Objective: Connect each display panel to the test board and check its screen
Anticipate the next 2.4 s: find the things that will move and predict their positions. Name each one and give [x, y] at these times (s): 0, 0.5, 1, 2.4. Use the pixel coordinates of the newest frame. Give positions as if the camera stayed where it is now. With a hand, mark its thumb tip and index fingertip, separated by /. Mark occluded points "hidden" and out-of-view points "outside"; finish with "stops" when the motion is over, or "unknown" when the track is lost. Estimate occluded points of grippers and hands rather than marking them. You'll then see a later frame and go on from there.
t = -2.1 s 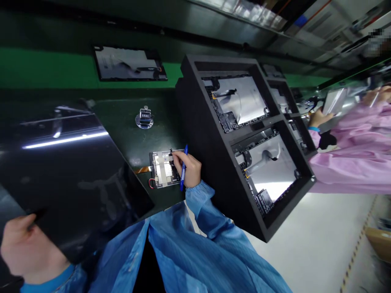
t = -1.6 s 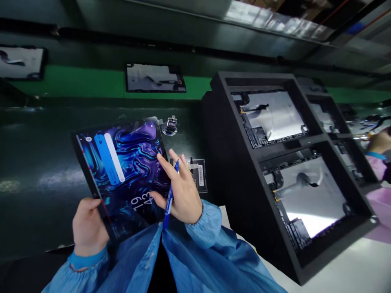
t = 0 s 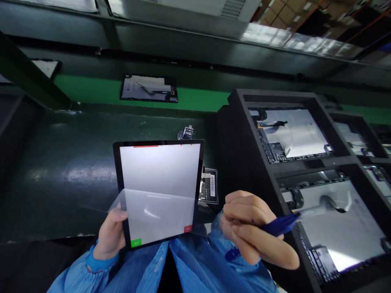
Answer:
tablet display panel: hidden [167, 195] [161, 197] [164, 210]
blue pen: hidden [211, 196] [215, 172] [210, 159]

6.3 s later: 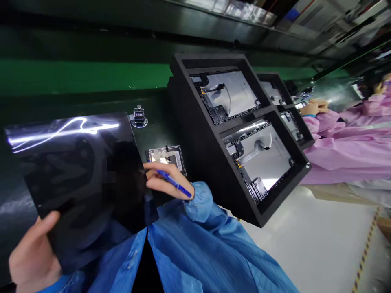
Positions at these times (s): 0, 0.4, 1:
tablet display panel: [86, 187] [102, 231] [87, 217]
blue pen: [173, 183] [159, 180] [161, 160]
right hand: [146, 178]/[144, 174] [142, 171]/[129, 174] [138, 160]/[134, 145]

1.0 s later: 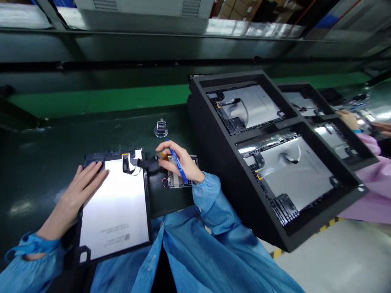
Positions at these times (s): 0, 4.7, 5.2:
orange ribbon cable: [162, 157] [151, 167] [151, 167]
left hand: [98, 189]/[106, 173] outside unknown

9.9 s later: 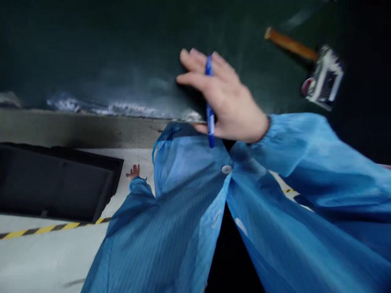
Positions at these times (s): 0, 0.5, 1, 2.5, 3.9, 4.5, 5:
tablet display panel: hidden outside outside [192, 39] outside outside outside
blue pen: [210, 101] [280, 135] outside [347, 60] outside outside outside
orange ribbon cable: [291, 45] [291, 45] [291, 45] [318, 36] outside [390, 19] [386, 25]
right hand: [188, 126]/[177, 80] [290, 112]/[248, 96] outside [332, 46]/[339, 21] outside outside outside

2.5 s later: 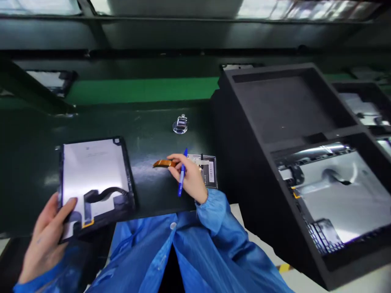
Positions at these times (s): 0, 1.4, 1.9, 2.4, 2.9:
tablet display panel: [95, 184] [136, 156] stops
blue pen: [183, 173] [181, 182] [181, 184] [178, 184] [172, 183]
orange ribbon cable: [164, 164] [159, 172] [159, 175] [157, 178] [152, 174]
left hand: [83, 190]/[80, 185] [150, 172]/[149, 170] [152, 174]/[152, 173] [152, 175]/[152, 178] [139, 170]/[141, 167]
right hand: [170, 169]/[167, 159] [159, 173]/[157, 176] [158, 175]/[158, 181] [156, 177]/[158, 183] [152, 174]/[152, 176]

